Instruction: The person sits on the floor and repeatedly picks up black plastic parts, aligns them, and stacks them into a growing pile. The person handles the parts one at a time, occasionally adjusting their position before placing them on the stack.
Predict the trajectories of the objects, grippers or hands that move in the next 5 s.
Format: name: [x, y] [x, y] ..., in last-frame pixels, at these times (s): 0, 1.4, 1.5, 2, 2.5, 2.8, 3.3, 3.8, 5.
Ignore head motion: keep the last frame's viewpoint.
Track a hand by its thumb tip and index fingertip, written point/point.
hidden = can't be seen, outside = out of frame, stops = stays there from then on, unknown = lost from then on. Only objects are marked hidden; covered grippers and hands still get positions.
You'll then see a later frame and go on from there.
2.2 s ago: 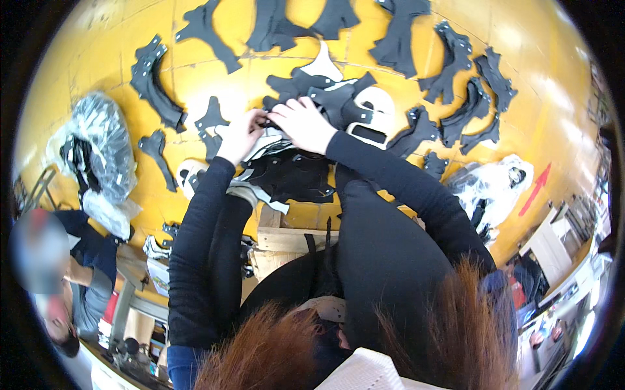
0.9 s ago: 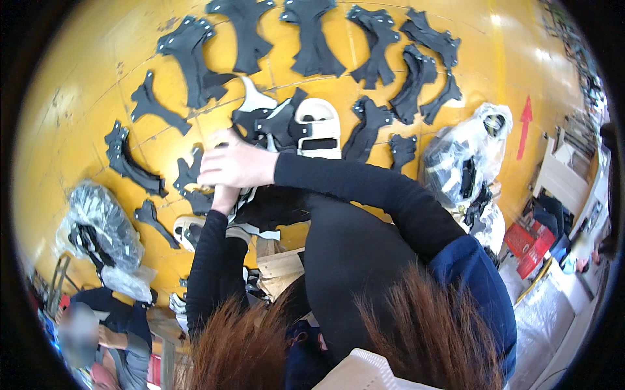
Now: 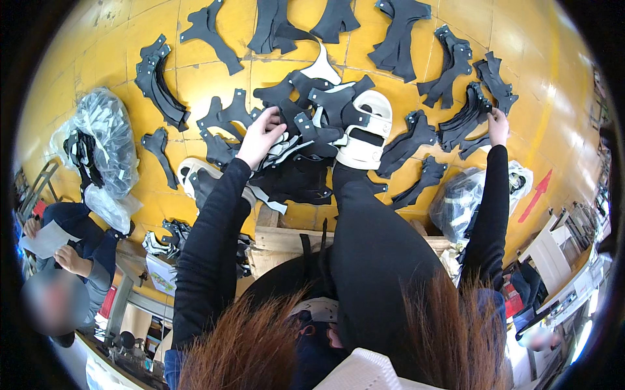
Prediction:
wide curved black shoe panel: hidden [328, 108] [327, 105] [315, 100] [311, 103] [306, 115] [305, 114] [342, 96] [413, 136]
left hand: [284, 125]/[280, 114] [320, 117]/[318, 93] [320, 117]/[318, 103] [319, 129]/[315, 112] [314, 128]/[303, 83] [306, 124]/[302, 101] [309, 129]/[303, 115] [330, 138]/[329, 108] [274, 98]/[272, 85]
right hand: [489, 113]/[492, 107] [336, 114]/[333, 102] [333, 120]/[334, 116] [318, 108]/[318, 100] [315, 100]/[317, 96] [313, 111]/[315, 102] [316, 107]/[315, 101] [350, 80]/[349, 70] [428, 137]/[430, 134]

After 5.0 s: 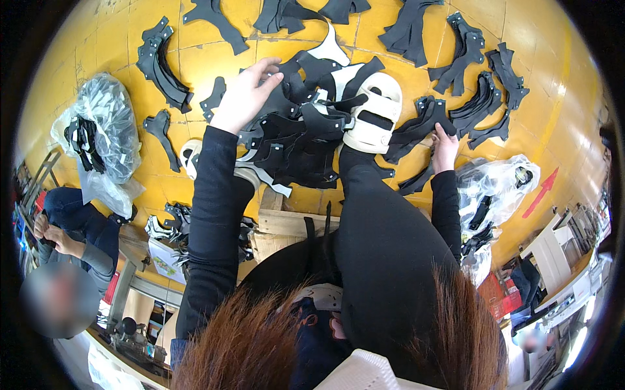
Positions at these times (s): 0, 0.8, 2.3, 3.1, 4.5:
wide curved black shoe panel: [422, 122] [397, 128] stops
bunch of black shoe panels: hidden hidden [246, 126] [234, 127] [182, 140]
left hand: [280, 77]/[278, 65] [209, 167]/[212, 158] [233, 137]/[244, 130] [250, 145]/[253, 140] [200, 143]/[201, 129]
right hand: [437, 124]/[439, 122] [336, 128]/[334, 111] [280, 124]/[276, 115] [264, 127]/[250, 105] [272, 108]/[266, 104]

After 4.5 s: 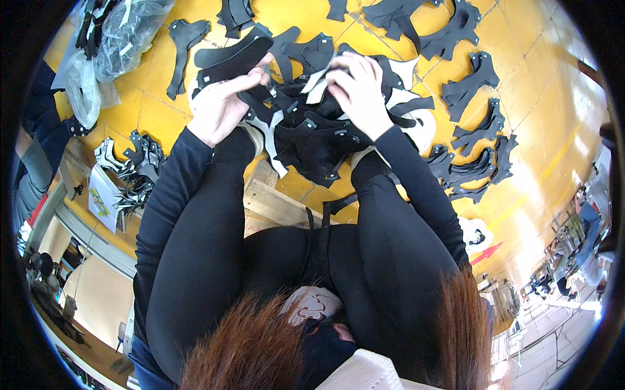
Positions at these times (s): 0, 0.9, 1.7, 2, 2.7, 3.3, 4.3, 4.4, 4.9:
bunch of black shoe panels: [234, 58] [255, 79] [250, 76] [269, 94] [255, 92] [245, 81] [245, 88] [243, 89] [249, 89]
long forked black shoe panel: [337, 74] [324, 118] [320, 116] hidden hidden hidden hidden hidden hidden
forked black shoe panel: hidden hidden hidden hidden [376, 87] [472, 116] [475, 135] [476, 138] [485, 128]
left hand: [257, 74]/[261, 60] [280, 81]/[279, 93] [277, 86]/[279, 87] [295, 133]/[295, 112] [280, 109]/[271, 117] [273, 91]/[264, 105] [269, 93]/[250, 114] [269, 93]/[250, 115] [273, 95]/[255, 116]
right hand: [333, 85]/[333, 79] [346, 115]/[346, 99] [350, 100]/[351, 93] [333, 125]/[328, 116] [342, 109]/[347, 100] [411, 105]/[406, 92] [470, 129]/[468, 122] [478, 133]/[478, 127] [491, 118]/[500, 114]

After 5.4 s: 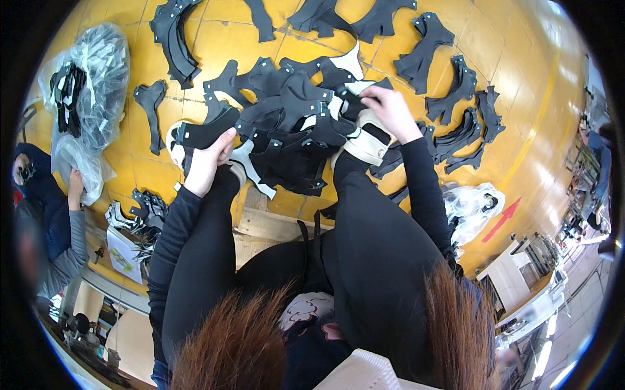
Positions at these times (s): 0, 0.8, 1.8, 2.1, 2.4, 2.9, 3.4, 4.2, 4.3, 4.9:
bunch of black shoe panels: [208, 131] [210, 130] [209, 129] [211, 130] [207, 130] [204, 119] [190, 120] [196, 128] [192, 124] [148, 131]
wide forked black shoe panel: [353, 99] [395, 66] [420, 50] stops
Y-shaped black shoe panel: hidden hidden hidden [319, 90] [316, 79] [241, 95] hidden hidden hidden hidden
black shoe panel with white backing: hidden hidden hidden hidden hidden hidden [330, 113] [228, 121] [222, 115] hidden
left hand: [231, 130]/[222, 152] [232, 129]/[223, 152] [232, 129]/[224, 151] [235, 129]/[228, 149] [233, 129]/[228, 145] [249, 144]/[257, 114] [222, 120]/[224, 127] [213, 156]/[232, 107] [209, 156]/[228, 106] [171, 119]/[173, 137]
right hand: [365, 102]/[364, 97] [409, 74]/[408, 66] [344, 92]/[342, 84] [322, 94]/[328, 85] [329, 86]/[332, 80] [274, 88]/[276, 85] [333, 116]/[337, 109] [246, 109]/[241, 98] [239, 104]/[234, 95] [294, 139]/[280, 129]

